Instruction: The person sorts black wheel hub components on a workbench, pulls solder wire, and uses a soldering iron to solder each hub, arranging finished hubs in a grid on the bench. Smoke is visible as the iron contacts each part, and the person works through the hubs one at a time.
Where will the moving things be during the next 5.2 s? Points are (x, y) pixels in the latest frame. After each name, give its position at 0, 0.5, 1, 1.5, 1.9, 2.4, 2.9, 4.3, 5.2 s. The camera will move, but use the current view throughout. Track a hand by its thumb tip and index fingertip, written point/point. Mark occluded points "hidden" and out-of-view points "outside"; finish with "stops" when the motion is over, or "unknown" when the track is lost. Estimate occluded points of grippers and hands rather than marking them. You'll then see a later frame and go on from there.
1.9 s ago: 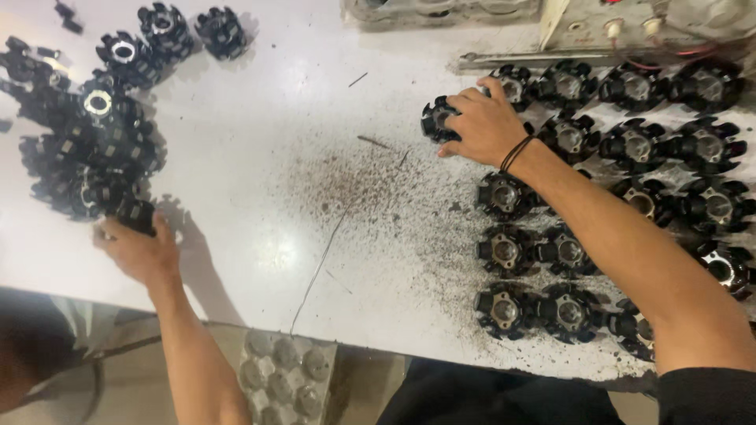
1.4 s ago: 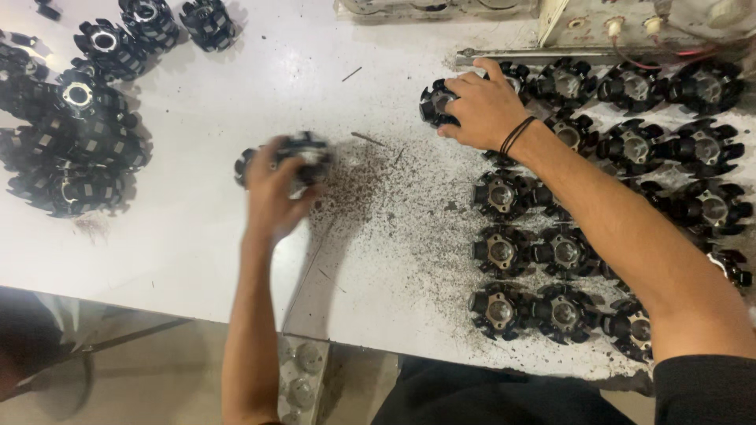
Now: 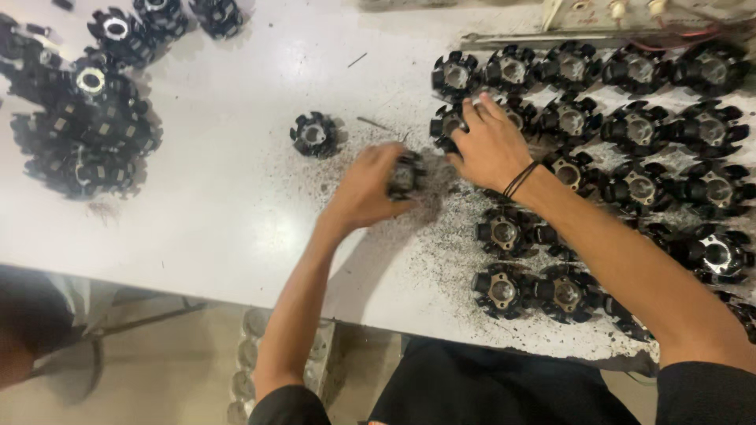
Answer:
black notched hub with metal center: (404, 175) (445, 183) (449, 176) stops
black notched hub with metal center: (314, 133) (329, 142) (441, 237) (441, 234) (443, 232) (446, 230) hidden (447, 229) (447, 229)
black notched hub with metal center: hidden hidden hidden (122, 120) (233, 136) (446, 294) (448, 288) stops
black notched hub with metal center: hidden hidden hidden hidden (228, 140) (305, 154) (309, 150) (410, 71) (410, 71)
black notched hub with metal center: hidden hidden hidden hidden hidden (306, 167) (312, 164) (404, 123) (405, 119)
black notched hub with metal center: hidden hidden hidden hidden hidden hidden hidden (110, 161) (387, 177)
left hand: (414, 202)/(408, 155) (355, 163)/(338, 151) (398, 224)/(392, 196) (159, 129)/(87, 105) (257, 158)/(224, 142) (421, 323)/(439, 298) (327, 175)/(276, 130) (112, 155)/(78, 148) (408, 206)/(388, 176)
right hand: (451, 159)/(462, 135) (446, 217)/(458, 196) (449, 269)/(448, 236) (449, 271)/(452, 240) (450, 267)/(457, 237) (463, 266)/(455, 247) (425, 260)/(430, 242) (414, 152)/(421, 133) (404, 163)/(406, 149)

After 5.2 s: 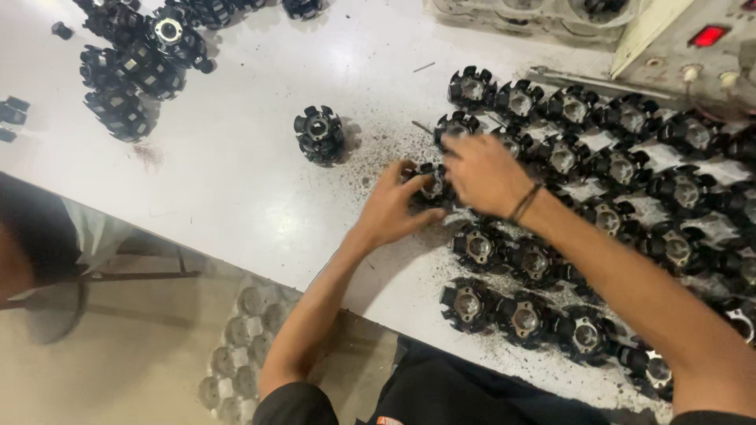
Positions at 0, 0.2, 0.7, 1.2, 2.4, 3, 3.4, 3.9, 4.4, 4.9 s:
black notched hub with metal center: (318, 128) (316, 128) (423, 231) stops
black notched hub with metal center: (321, 145) (321, 145) (321, 145) (404, 280) (412, 292) stops
left hand: (441, 218)/(428, 185) (343, 142)/(318, 131) (413, 235)/(407, 218) (411, 309)/(398, 278) (518, 151)/(518, 102) (594, 185)/(606, 121) (524, 227)/(519, 159) (363, 200)/(360, 187) (413, 204)/(409, 195) outside
right hand: (446, 176)/(451, 164) (443, 217)/(450, 195) (434, 251)/(432, 226) (434, 257)/(438, 233) (554, 142)/(571, 106) (611, 167)/(638, 128) (543, 243)/(551, 195) (485, 324)/(475, 271) unknown

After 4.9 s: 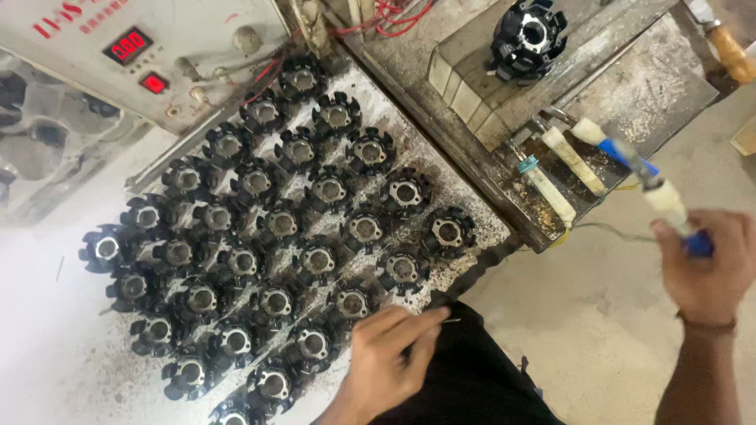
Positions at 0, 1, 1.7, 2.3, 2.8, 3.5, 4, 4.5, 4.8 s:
blue and cream soldering iron: (667, 203) (581, 265) (571, 280) (556, 236) (516, 215) (509, 182) (468, 161) (458, 155) (438, 139)
thin silver solder wire: (446, 321) (421, 256) (374, 311) (390, 255) (348, 338) (388, 219) (325, 308) (328, 309) (334, 310)
left hand: (426, 330)/(436, 317) (415, 273)/(421, 253) (436, 266)/(438, 250) (376, 247)/(375, 230) (392, 230)/(394, 215) (380, 228)/(388, 212) (353, 183)/(358, 167) (360, 180)/(363, 170) (368, 181)/(370, 166)
right hand: (654, 225)/(684, 225) (579, 270)/(561, 254) (546, 276)/(547, 256) (557, 235)/(550, 227) (503, 213)/(503, 204) (491, 177)/(486, 168) (453, 159)/(454, 150) (440, 154)/(438, 143) (419, 141)/(418, 127)

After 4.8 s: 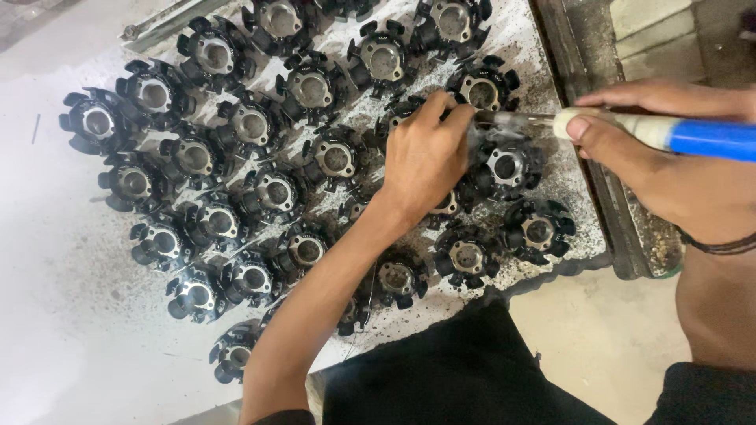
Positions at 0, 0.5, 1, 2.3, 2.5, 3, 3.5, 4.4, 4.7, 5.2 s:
blue and cream soldering iron: (614, 128) (615, 85) (588, 49) outside outside outside outside (522, 83) (512, 85) (496, 58)
thin silver solder wire: (373, 281) (353, 237) (356, 239) (340, 225) (339, 231) (314, 241) (323, 267) (316, 288) (318, 291) (324, 294)
left hand: (458, 133)/(469, 115) (418, 17)/outside (424, 54)/(431, 42) outside outside outside (326, 10)/outside (340, 93)/(350, 72) (357, 93)/(364, 79) (367, 91)/(373, 77)
right hand: (583, 120)/(588, 96) (600, 83)/(597, 67) (563, 42)/(563, 20) outside outside outside outside (496, 80)/(493, 60) (485, 81)/(483, 65) (460, 55)/(462, 43)

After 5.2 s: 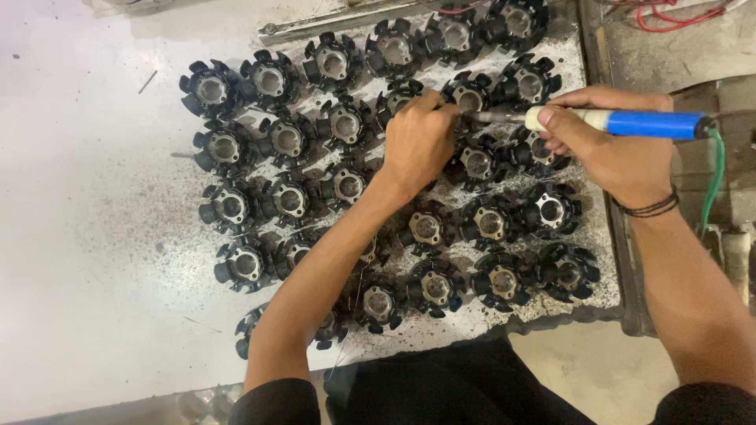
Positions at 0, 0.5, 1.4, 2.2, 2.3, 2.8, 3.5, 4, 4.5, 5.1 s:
blue and cream soldering iron: (573, 119) (621, 157) (583, 204) (594, 213) (591, 212) (585, 210) (613, 226) (606, 305) (587, 312) (616, 306)
thin silver solder wire: (358, 293) (360, 280) (352, 338) (352, 337) (448, 207) (353, 336) (369, 328) (469, 248) (475, 250) (412, 338)
left hand: (443, 125)/(452, 115) (430, 133)/(439, 121) (459, 189)/(463, 179) (440, 193)/(452, 180) (444, 189)/(455, 178) (444, 196)/(458, 178) (446, 194)/(452, 181) (455, 251)/(468, 239) (465, 256)/(476, 240) (445, 227)/(466, 207)
right hand: (546, 111)/(546, 103) (607, 146)/(596, 138) (554, 193)/(559, 179) (575, 204)/(574, 192) (570, 204)/(570, 189) (565, 202)/(569, 189) (591, 221)/(593, 205) (589, 294)/(591, 276) (556, 295)/(568, 273) (599, 295)/(602, 275)

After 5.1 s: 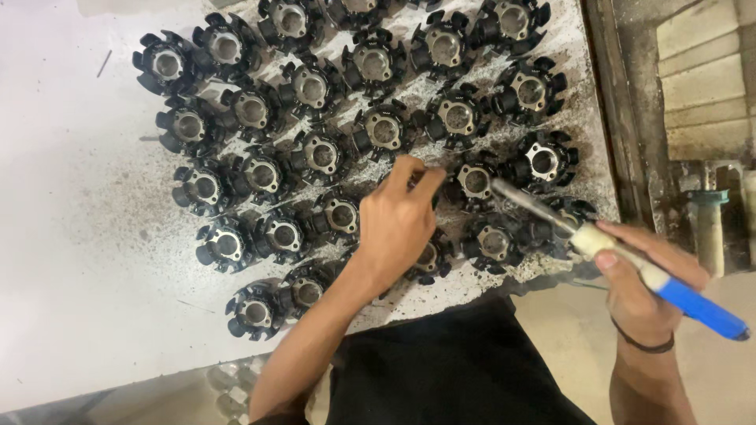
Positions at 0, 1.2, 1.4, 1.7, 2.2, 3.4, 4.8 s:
blue and cream soldering iron: (617, 257) (520, 228) (602, 232) (611, 351) (604, 357) (538, 351) (538, 272)
thin silver solder wire: (395, 305) (423, 145) (365, 200) (472, 264) (475, 270) (411, 277) (398, 219)
left hand: (424, 187)/(444, 162) (414, 147)/(418, 133) (373, 217)/(382, 196) (448, 270)/(468, 250) (460, 282)/(476, 261) (387, 291)/(401, 274) (377, 238)/(387, 216)
right hand: (598, 247)/(602, 224) (504, 222)/(512, 193) (565, 234)/(574, 194) (583, 329)/(587, 308) (568, 335)/(580, 312) (511, 337)/(515, 314) (520, 264)/(522, 243)

